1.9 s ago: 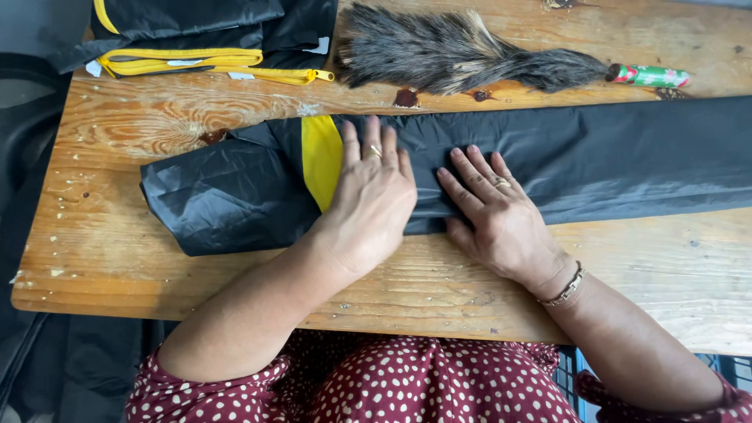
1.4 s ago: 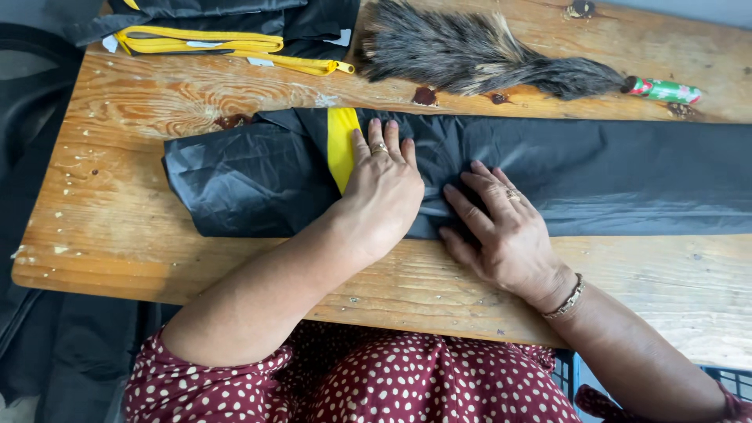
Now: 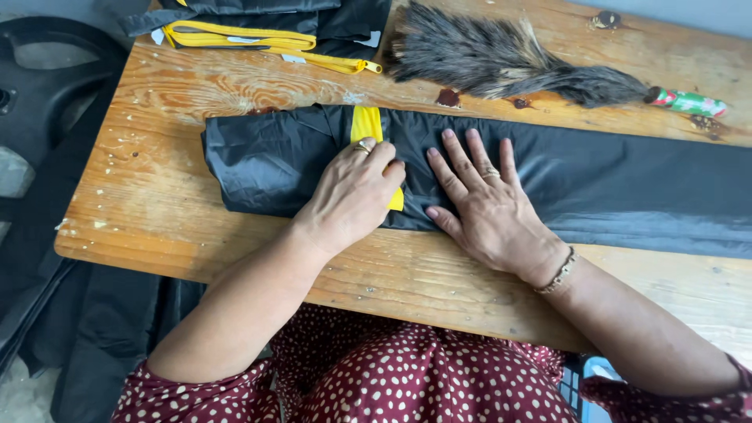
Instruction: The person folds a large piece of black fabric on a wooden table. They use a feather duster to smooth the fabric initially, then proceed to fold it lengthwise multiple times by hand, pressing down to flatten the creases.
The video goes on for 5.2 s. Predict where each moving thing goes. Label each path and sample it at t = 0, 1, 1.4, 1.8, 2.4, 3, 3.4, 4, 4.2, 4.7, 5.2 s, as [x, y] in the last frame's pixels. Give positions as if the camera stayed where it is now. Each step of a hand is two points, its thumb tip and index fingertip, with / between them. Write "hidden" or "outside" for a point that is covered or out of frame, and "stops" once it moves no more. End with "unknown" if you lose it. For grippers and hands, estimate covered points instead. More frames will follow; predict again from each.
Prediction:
long black fabric with yellow stripe: [499, 179] [510, 181] [524, 185] [516, 180] [528, 181] [534, 182] [534, 184] [526, 182] [491, 192] [483, 192] [471, 188]
left hand: [390, 173]/[391, 178] [423, 157]/[390, 107] [462, 188]/[435, 127] [433, 188]/[410, 130] [423, 192]/[404, 137] [420, 192]/[403, 137] [420, 195]/[405, 138] [398, 189]/[387, 132] [430, 151]/[410, 109] [489, 184]/[466, 125] [460, 188]/[452, 123]
right hand: [429, 213]/[430, 152] [433, 215]/[445, 155] [433, 214]/[447, 153] [504, 158]/[557, 111] [510, 149]/[578, 106] [467, 176]/[523, 121] [514, 153]/[553, 106] [505, 154]/[550, 113] [468, 165]/[514, 116] [511, 149]/[562, 104] [482, 175]/[529, 120]

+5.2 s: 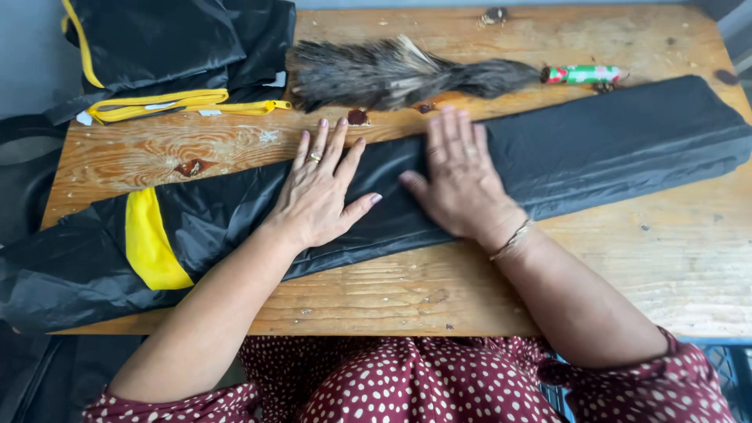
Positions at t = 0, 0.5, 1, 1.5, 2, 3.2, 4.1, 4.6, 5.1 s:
long black fabric with yellow stripe: [394, 195] [392, 191] [432, 194] [438, 179] [423, 170] [506, 184] [501, 186] [490, 188] [498, 189]
left hand: [379, 197]/[361, 140] [389, 185]/[358, 138] [423, 265]/[402, 175] [361, 235]/[367, 188] [402, 230]/[361, 222] [342, 202]/[375, 157] [309, 233]/[334, 159] [325, 226]/[310, 138] [372, 147]/[363, 115]
right hand: [401, 181]/[434, 122] [390, 197]/[419, 140] [393, 196]/[402, 151] [381, 257]/[370, 179] [400, 171]/[398, 167] [355, 259]/[372, 229] [406, 168]/[420, 103] [396, 179]/[403, 178] [413, 165]/[420, 162]

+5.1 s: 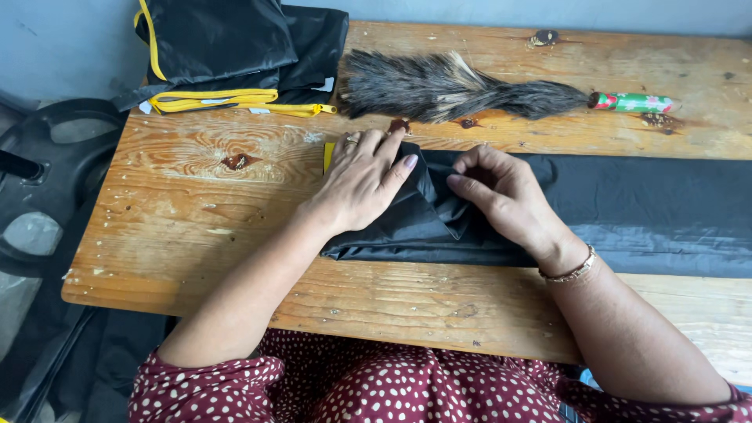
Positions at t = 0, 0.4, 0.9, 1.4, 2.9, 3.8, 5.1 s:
long black fabric with yellow stripe: [535, 211] [530, 210] [538, 216] [531, 214] [403, 219] [405, 212] [403, 191]
left hand: [413, 159]/[404, 127] [433, 239]/[444, 150] [373, 204]/[412, 179] [396, 224]/[412, 184] [429, 216]/[423, 159] [459, 221]/[450, 164] [479, 243]/[469, 204]
right hand: [450, 180]/[458, 178] [471, 160]/[467, 153] [419, 205]/[452, 149] [403, 214]/[429, 158] [573, 195]/[612, 152] [522, 189]/[567, 136] [492, 189]/[483, 180]

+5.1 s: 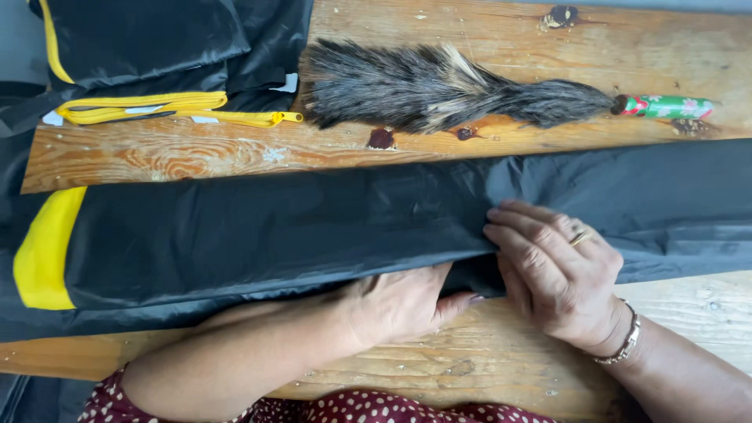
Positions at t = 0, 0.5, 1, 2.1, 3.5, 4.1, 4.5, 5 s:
long black fabric with yellow stripe: [388, 233] [385, 227] [387, 243] [390, 221] [375, 268] [328, 260] [337, 265] [345, 260]
left hand: [481, 295]/[467, 237] [471, 283]/[467, 232] [486, 312]/[478, 264] [474, 319]/[464, 269] [448, 256]/[431, 178] [454, 256]/[442, 175] [465, 326]/[460, 221] [448, 316]/[460, 263]
right hand: [502, 248]/[489, 231] [483, 247]/[478, 235] [562, 201]/[555, 181] [532, 257]/[535, 252] [438, 272]/[475, 202] [527, 188]/[602, 129] [468, 245]/[496, 175] [502, 315]/[481, 249]

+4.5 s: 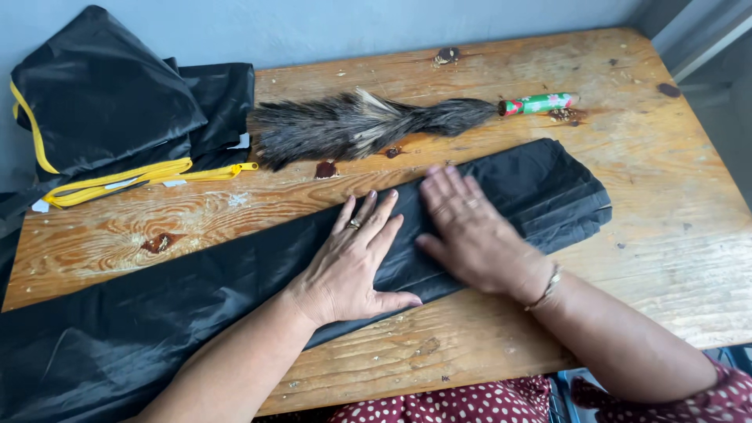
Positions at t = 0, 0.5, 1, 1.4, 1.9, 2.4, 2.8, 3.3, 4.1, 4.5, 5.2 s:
long black fabric with yellow stripe: [305, 280] [311, 272] [300, 263] [303, 263] [297, 270] [282, 268] [281, 270] [280, 270] [268, 278] stops
left hand: [421, 306]/[399, 220] [406, 302]/[406, 254] [400, 274]/[383, 216] [380, 278]/[386, 244] [379, 288]/[383, 228] [329, 271]/[329, 265] [387, 244]/[371, 196] [400, 257]/[378, 195] [401, 268]/[385, 205] stops
right hand: [417, 244]/[424, 181] [454, 293]/[422, 240] [412, 257]/[409, 255] [433, 251]/[407, 229] [430, 249]/[409, 211] [418, 267]/[394, 226] [403, 280]/[383, 246] [465, 235]/[447, 200] [440, 220]/[489, 165] [394, 287]/[398, 213] [416, 306]/[388, 230]

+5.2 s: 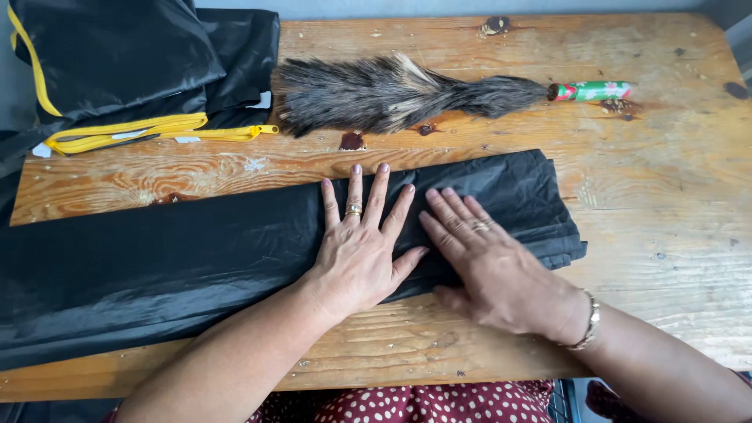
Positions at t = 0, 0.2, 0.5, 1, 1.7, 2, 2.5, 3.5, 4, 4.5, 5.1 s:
long black fabric with yellow stripe: [288, 251] [290, 250] [294, 247] [292, 247] [294, 246] [293, 247] [292, 246] [288, 250] [297, 245] [326, 236] [326, 239]
left hand: [423, 252]/[412, 184] [426, 251]/[412, 185] [442, 274]/[421, 189] [409, 223]/[421, 193] [438, 266]/[443, 211] [443, 281]/[451, 214] [441, 277]/[463, 233] [444, 276]/[460, 233] [437, 282]/[398, 186] [436, 285]/[401, 191] [427, 279]/[397, 193]
right hand: [438, 297]/[419, 215] [478, 280]/[438, 221] [488, 229]/[458, 217] [434, 366]/[420, 309] [452, 236]/[457, 206] [528, 196]/[523, 177] [462, 296]/[450, 234] [430, 260]/[429, 190] [458, 231]/[473, 160] [433, 259]/[431, 192] [411, 271]/[408, 200]

